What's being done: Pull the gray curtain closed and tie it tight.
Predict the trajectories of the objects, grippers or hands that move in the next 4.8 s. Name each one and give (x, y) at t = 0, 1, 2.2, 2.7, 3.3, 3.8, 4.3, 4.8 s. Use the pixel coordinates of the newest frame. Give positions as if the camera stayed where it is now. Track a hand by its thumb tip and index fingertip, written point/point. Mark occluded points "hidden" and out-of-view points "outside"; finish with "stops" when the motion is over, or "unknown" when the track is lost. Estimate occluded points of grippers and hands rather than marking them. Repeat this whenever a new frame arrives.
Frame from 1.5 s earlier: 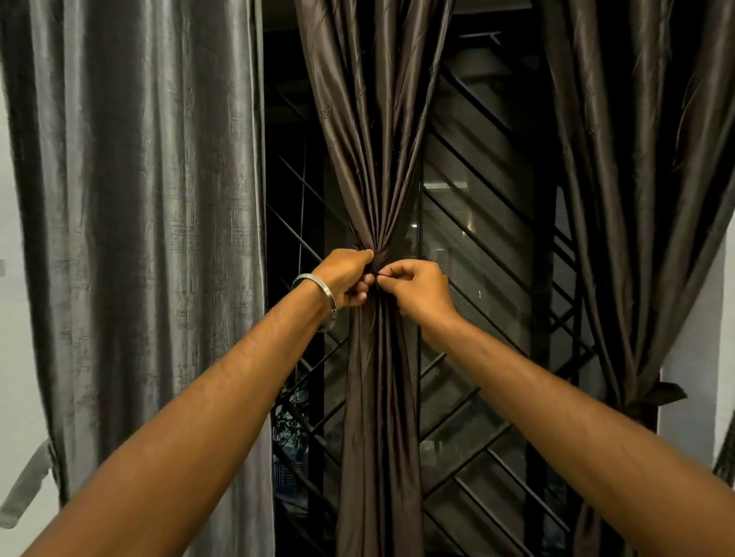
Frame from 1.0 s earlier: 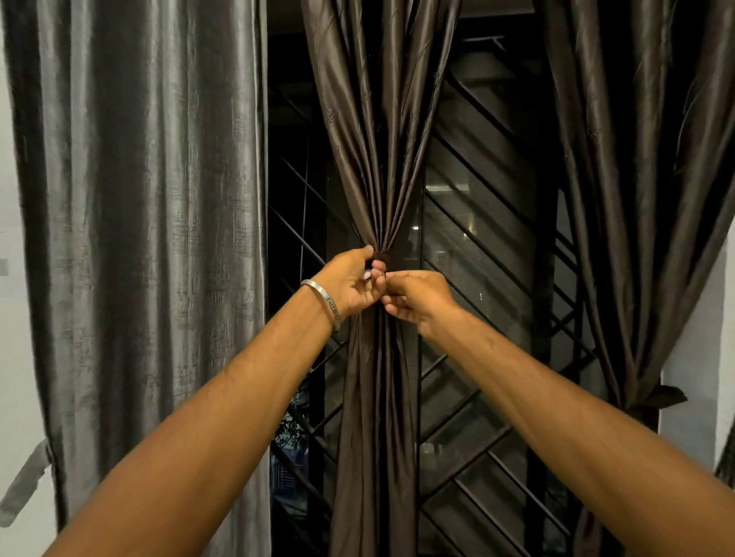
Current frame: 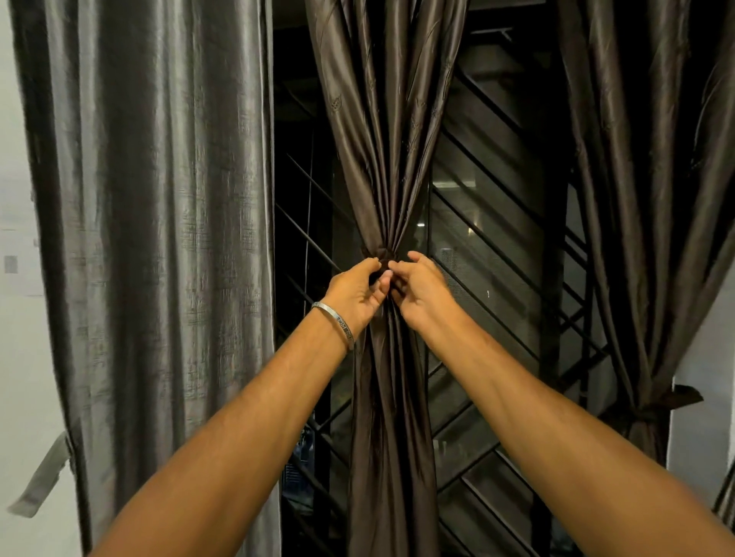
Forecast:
brown curtain: (389, 230) (392, 229) (387, 223) (385, 228) (384, 239) (382, 270) (379, 274) (378, 286)
left hand: (383, 265)/(385, 266) (383, 258)/(389, 266) (346, 252)/(343, 275) (396, 290)/(362, 282) (387, 309)/(381, 307) (387, 408)/(380, 411) (380, 412)/(357, 413) (326, 409)/(304, 386)
right hand: (389, 267)/(403, 252) (393, 250)/(403, 253) (426, 229)/(431, 237) (367, 265)/(394, 255) (375, 291)/(380, 295) (388, 398)/(390, 402) (381, 410)/(400, 419) (330, 406)/(344, 387)

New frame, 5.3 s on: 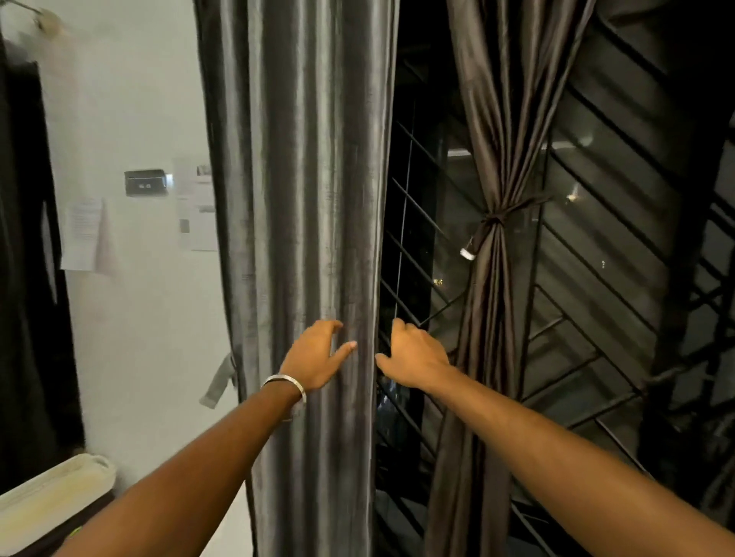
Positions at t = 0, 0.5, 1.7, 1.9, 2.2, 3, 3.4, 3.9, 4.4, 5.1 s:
gray curtain: (304, 264) (304, 264) (311, 365) (310, 360) (307, 353) (324, 302) (304, 296) (298, 298) (310, 302) (301, 299)
left hand: (353, 341)/(339, 323) (275, 357)/(265, 339) (283, 359)/(278, 344) (285, 354)/(283, 339) (290, 349)/(286, 335) (296, 341)/(290, 335) (315, 353)/(320, 333) (320, 372)/(332, 347) (276, 333)/(263, 320) (311, 367)/(323, 351)
right hand: (376, 353)/(396, 333) (359, 373)/(387, 358) (359, 379)/(385, 361) (359, 372)/(378, 360) (362, 357)/(388, 351) (368, 346)/(382, 348) (307, 344)/(328, 328) (331, 341)/(333, 336) (337, 339)/(345, 340) (312, 337)/(318, 339)

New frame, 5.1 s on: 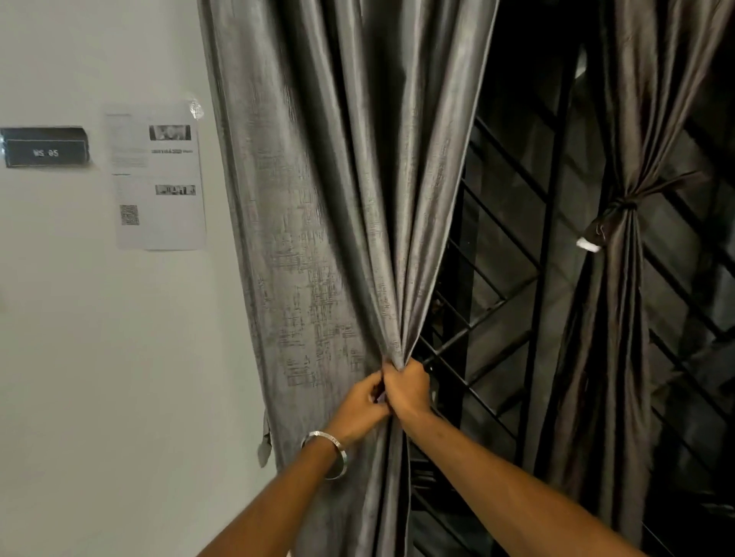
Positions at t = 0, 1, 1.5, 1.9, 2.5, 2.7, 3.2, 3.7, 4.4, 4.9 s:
gray curtain: (350, 310) (369, 312) (356, 313) (368, 320) (368, 328) (370, 331) (360, 332) (363, 327) (362, 334) (362, 337)
gray curtain tie: (265, 442) hidden hidden hidden hidden hidden (387, 397) (401, 389) (369, 435) (371, 427)
left hand: (394, 400)/(404, 377) (403, 357)/(377, 335) (370, 357)/(369, 350) (372, 359)/(373, 345) (401, 381)/(372, 356) (390, 395)/(377, 373) (377, 395)/(372, 394) (383, 390)/(369, 403) (376, 390)/(365, 421) (383, 388)/(368, 438)
right hand: (381, 359)/(382, 361) (361, 361)/(357, 353) (354, 418)/(345, 406) (397, 363)/(406, 354) (352, 426)/(350, 387) (359, 431)/(359, 407) (343, 433)/(351, 396) (393, 407)/(397, 406) (368, 410)/(370, 417) (368, 430)/(382, 446)

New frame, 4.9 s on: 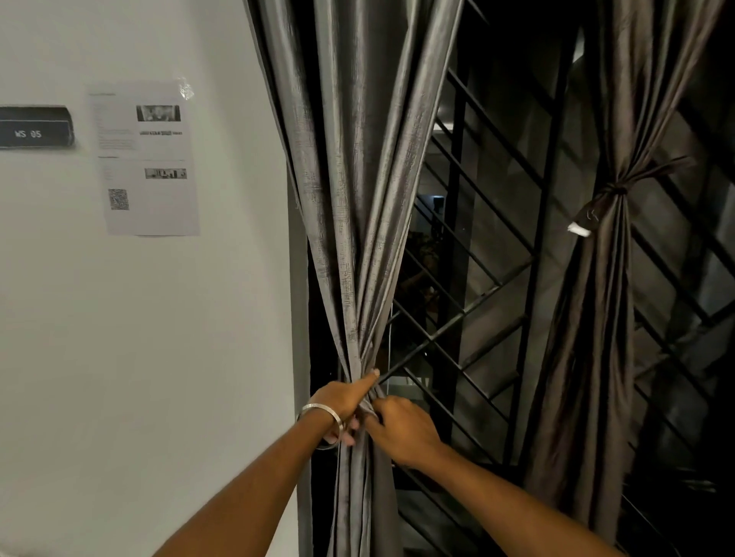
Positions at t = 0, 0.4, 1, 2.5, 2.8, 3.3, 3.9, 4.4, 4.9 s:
left hand: (379, 371)/(365, 420) (378, 381)/(386, 434) (373, 376)/(388, 401) (366, 406)/(374, 407) (362, 407)/(370, 408) (358, 412)/(367, 412) (362, 410)/(357, 413) (358, 417)/(362, 422) (348, 420)/(347, 427)
right hand: (364, 412)/(378, 427) (363, 408)/(370, 424) (361, 402)/(355, 425) (374, 404)/(386, 398) (377, 414)/(376, 404) (359, 395)/(351, 400) (368, 405)/(376, 402) (364, 395)/(367, 389) (375, 363)/(378, 356)

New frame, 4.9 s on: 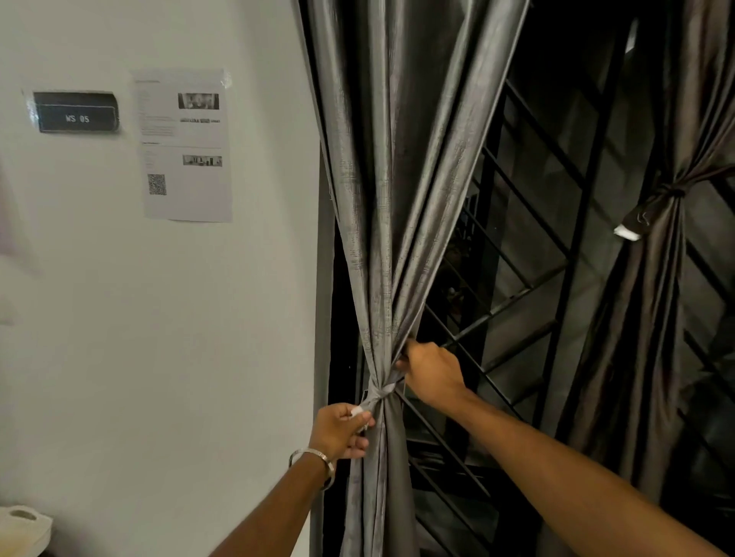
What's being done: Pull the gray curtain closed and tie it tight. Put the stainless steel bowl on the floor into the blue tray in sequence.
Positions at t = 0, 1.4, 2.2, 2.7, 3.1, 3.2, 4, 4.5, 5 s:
gray curtain: (387, 322) (375, 481) stops
left hand: (369, 414)/(368, 422) (366, 471)/(360, 467) outside outside outside outside outside outside outside
right hand: (399, 359)/(403, 352) (427, 426)/(436, 399) outside outside outside outside outside outside outside

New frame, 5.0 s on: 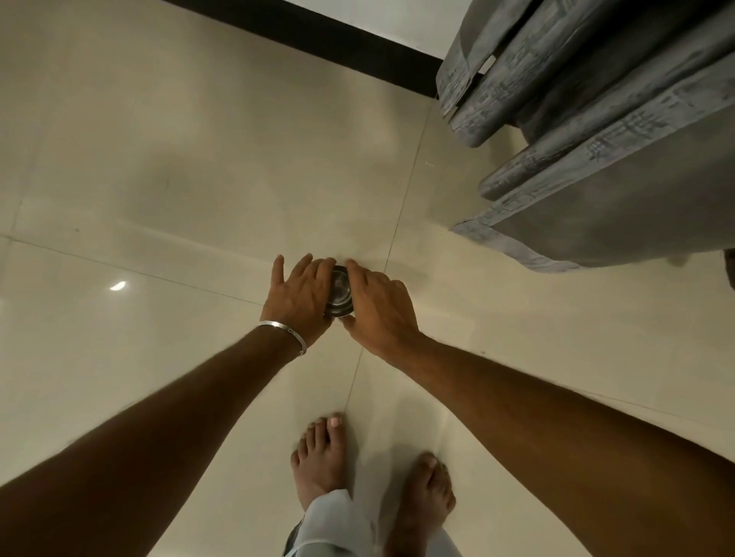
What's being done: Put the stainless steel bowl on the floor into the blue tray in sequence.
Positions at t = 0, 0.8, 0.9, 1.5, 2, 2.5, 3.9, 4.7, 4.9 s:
small stainless steel bowl: (338, 291) (546, 343) outside hidden hidden hidden hidden hidden hidden
left hand: (337, 308)/(332, 257) (525, 396)/(559, 238) (695, 473)/outside unknown
right hand: (338, 319)/(351, 260) (520, 412)/(587, 281) (692, 501)/outside unknown

